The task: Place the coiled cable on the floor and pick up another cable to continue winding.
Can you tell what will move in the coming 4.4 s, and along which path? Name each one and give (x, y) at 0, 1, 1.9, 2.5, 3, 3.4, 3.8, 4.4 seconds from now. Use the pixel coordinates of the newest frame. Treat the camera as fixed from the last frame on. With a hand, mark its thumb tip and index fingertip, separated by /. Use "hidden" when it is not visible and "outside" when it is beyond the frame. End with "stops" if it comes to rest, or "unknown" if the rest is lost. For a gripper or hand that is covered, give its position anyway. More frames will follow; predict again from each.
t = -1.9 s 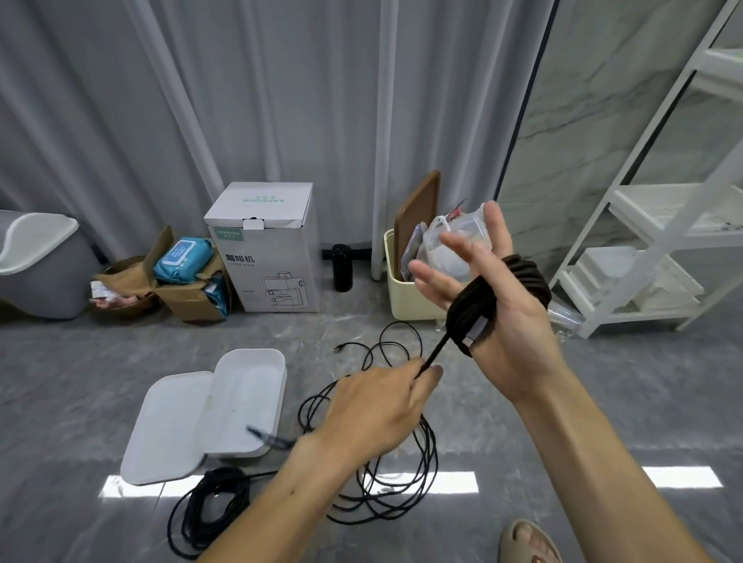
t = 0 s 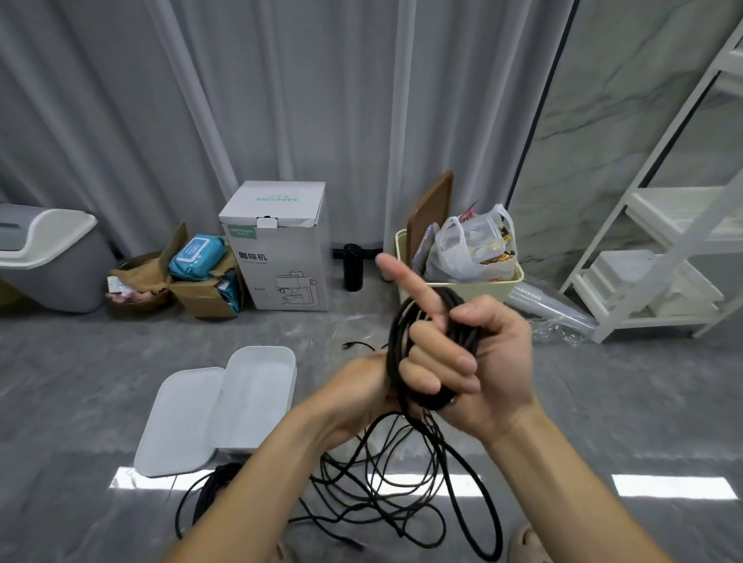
black cable: (432, 348) (473, 327) (470, 340) (487, 317) (493, 313) (523, 308) (534, 306) (535, 299)
left hand: (419, 365)/(437, 372) (424, 396)/(416, 406) (408, 356)/(395, 357) (381, 308)/(376, 344) (368, 337)/(386, 334) (402, 359)/(416, 350) (386, 296)/(373, 352) (382, 343)/(371, 312)
right hand: (434, 314)/(360, 268) (423, 342)/(397, 340) (414, 392)/(415, 391) (425, 345)/(420, 342) (427, 331)/(422, 332) (451, 306)/(449, 309) (462, 295)/(461, 299) (459, 288)/(460, 293)

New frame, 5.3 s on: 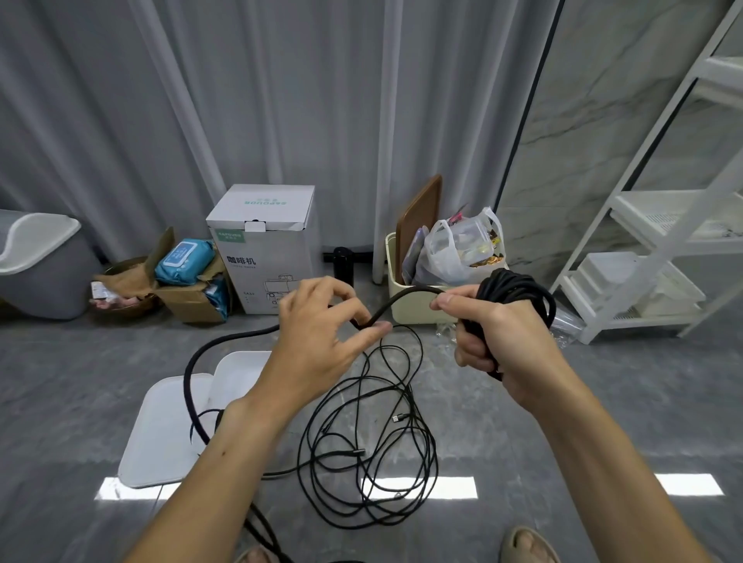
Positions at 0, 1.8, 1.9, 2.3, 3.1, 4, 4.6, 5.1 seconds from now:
black cable: (509, 290) (383, 346) (412, 314) (469, 311) (450, 343) (462, 325) (465, 325) (484, 332)
right hand: (439, 301)/(435, 311) (367, 395)/(279, 359) (381, 344)/(306, 297) (468, 242)/(454, 216) (390, 344)/(394, 402) (398, 359)/(391, 355) (403, 370)/(403, 369) (441, 296)/(420, 302)

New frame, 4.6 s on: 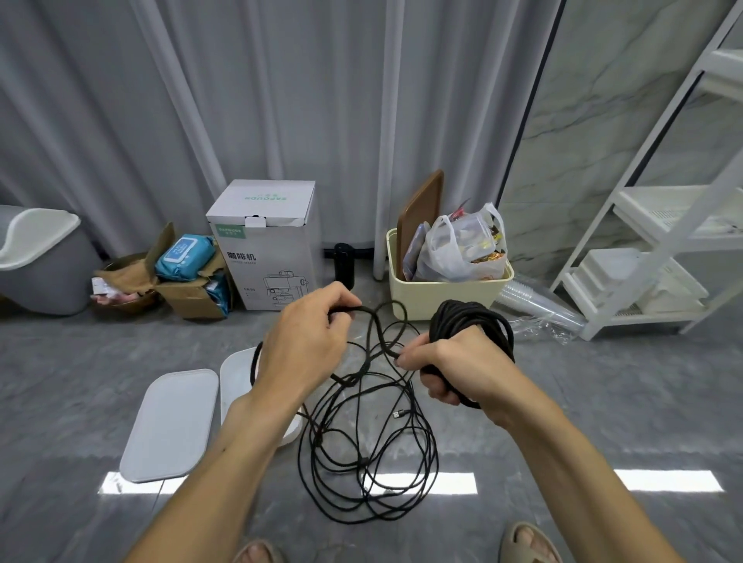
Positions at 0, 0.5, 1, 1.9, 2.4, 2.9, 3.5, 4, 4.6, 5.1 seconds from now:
black cable: (467, 320) (486, 327) (493, 326) (470, 337) (482, 302) (467, 306) (467, 309) (469, 313) (471, 307) (484, 293)
left hand: (340, 309)/(361, 306) (350, 344)/(378, 355) (382, 288)/(407, 282) (455, 401)/(453, 359) (415, 392)/(449, 386) (386, 308)/(399, 354) (404, 315)/(382, 301) (398, 336)/(417, 302) (383, 325)/(385, 335) (354, 284)/(408, 313)
right hand: (404, 365)/(404, 364) (443, 291)/(422, 296) (455, 281)/(436, 285) (456, 274)/(434, 222) (417, 297)/(428, 235) (399, 323)/(396, 267) (399, 331)/(403, 345) (401, 334)/(407, 354) (400, 361)/(395, 360) (409, 318)/(403, 324)

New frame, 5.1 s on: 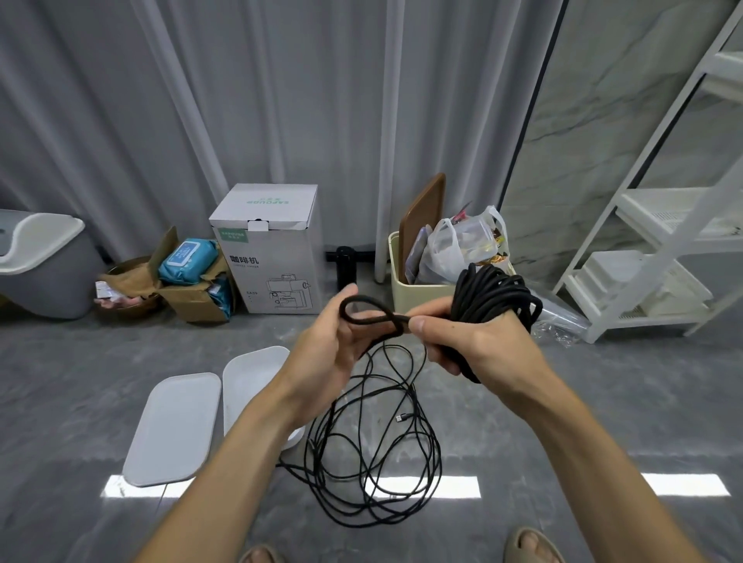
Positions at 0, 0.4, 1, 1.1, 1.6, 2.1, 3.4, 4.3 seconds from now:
black cable: (488, 297) (487, 301) (487, 316) (486, 321) (473, 348) (482, 314) (434, 343) (474, 344)
left hand: (356, 288)/(411, 318) (411, 296)/(389, 301) (359, 306)/(389, 281) (361, 309)/(408, 293) (363, 318)/(393, 337) (389, 326)/(397, 321) (399, 346)/(432, 365) (407, 389)/(404, 377)
right hand: (412, 323)/(406, 328) (405, 317)/(403, 328) (436, 375)/(445, 380) (442, 386)/(446, 390) (457, 422)/(427, 427) (464, 335)/(450, 340) (420, 292)/(405, 243) (404, 368)/(396, 367)

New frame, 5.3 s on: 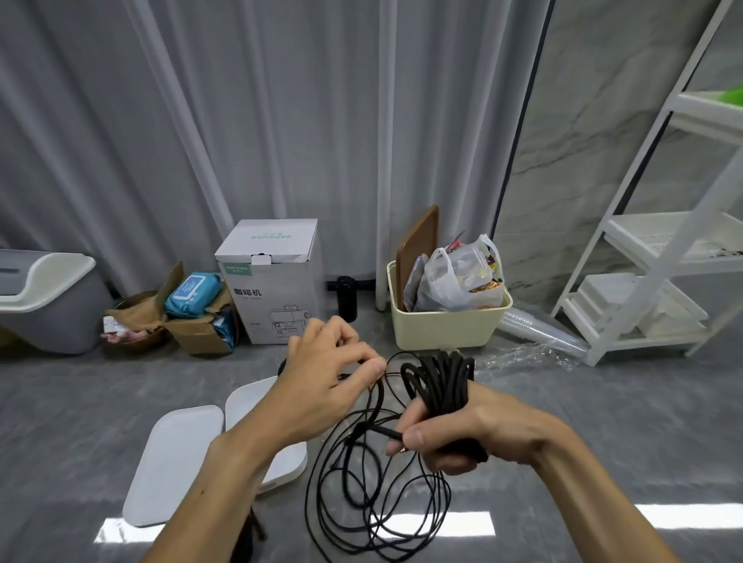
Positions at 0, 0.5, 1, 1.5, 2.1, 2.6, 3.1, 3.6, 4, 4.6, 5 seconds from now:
black cable: (443, 383) (465, 345) (497, 331) (488, 341) (490, 317) (492, 348) (503, 356) (507, 362) (497, 378) (440, 411) (430, 405)
left hand: (385, 360)/(382, 380) (388, 334)/(409, 373) (386, 337)/(400, 340) (353, 317)/(354, 312) (371, 359)/(361, 378) (382, 315)/(401, 320) (336, 324)/(384, 289) (323, 291)/(322, 304) (273, 298)/(253, 289) (337, 348)/(321, 295) (425, 373)/(435, 375)
right hand: (405, 444)/(392, 455) (425, 373)/(408, 385) (439, 340)/(423, 348) (457, 391)/(435, 397) (474, 325)/(448, 333) (462, 313)/(442, 321) (463, 318)/(449, 327) (478, 323)/(467, 330) (473, 323)/(465, 328) (422, 336)/(394, 333) (413, 328)/(363, 294)

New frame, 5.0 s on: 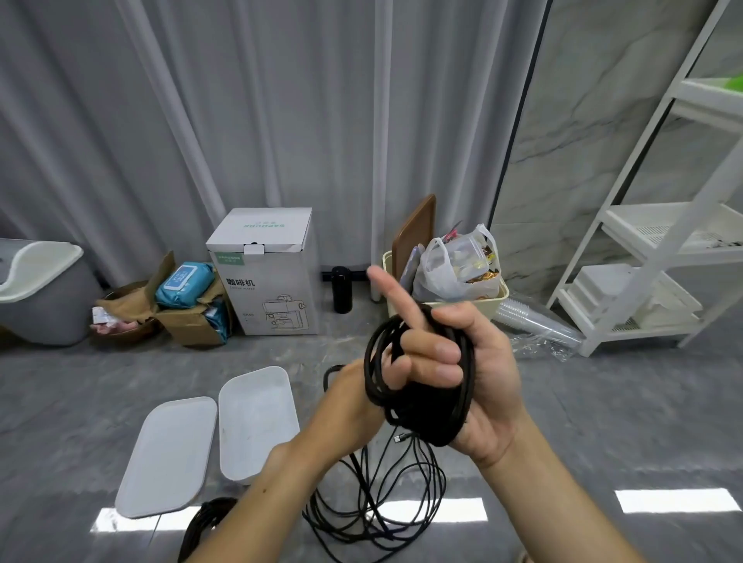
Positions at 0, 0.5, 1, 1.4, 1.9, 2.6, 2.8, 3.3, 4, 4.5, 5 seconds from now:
black cable: (427, 397) (472, 325) (473, 340) (445, 364) (425, 422) (417, 356) (432, 368) (468, 355) (407, 395) (430, 417) (475, 361)
left hand: (422, 364)/(432, 367) (436, 393)/(434, 416) (417, 368)/(404, 427) (389, 334)/(358, 392) (388, 296)/(337, 358) (381, 348)/(404, 373) (387, 346)/(425, 366) (379, 325)/(385, 400) (373, 320)/(374, 375) (387, 348)/(423, 368) (400, 372)/(432, 426)
right hand: (410, 318)/(358, 283) (418, 312)/(429, 252) (406, 345)/(412, 293) (398, 397)/(389, 422) (374, 371)/(389, 475) (396, 371)/(334, 333) (418, 313)/(386, 269) (416, 351)/(407, 323) (382, 421)/(324, 435) (416, 336)/(364, 322) (467, 306)/(453, 284)

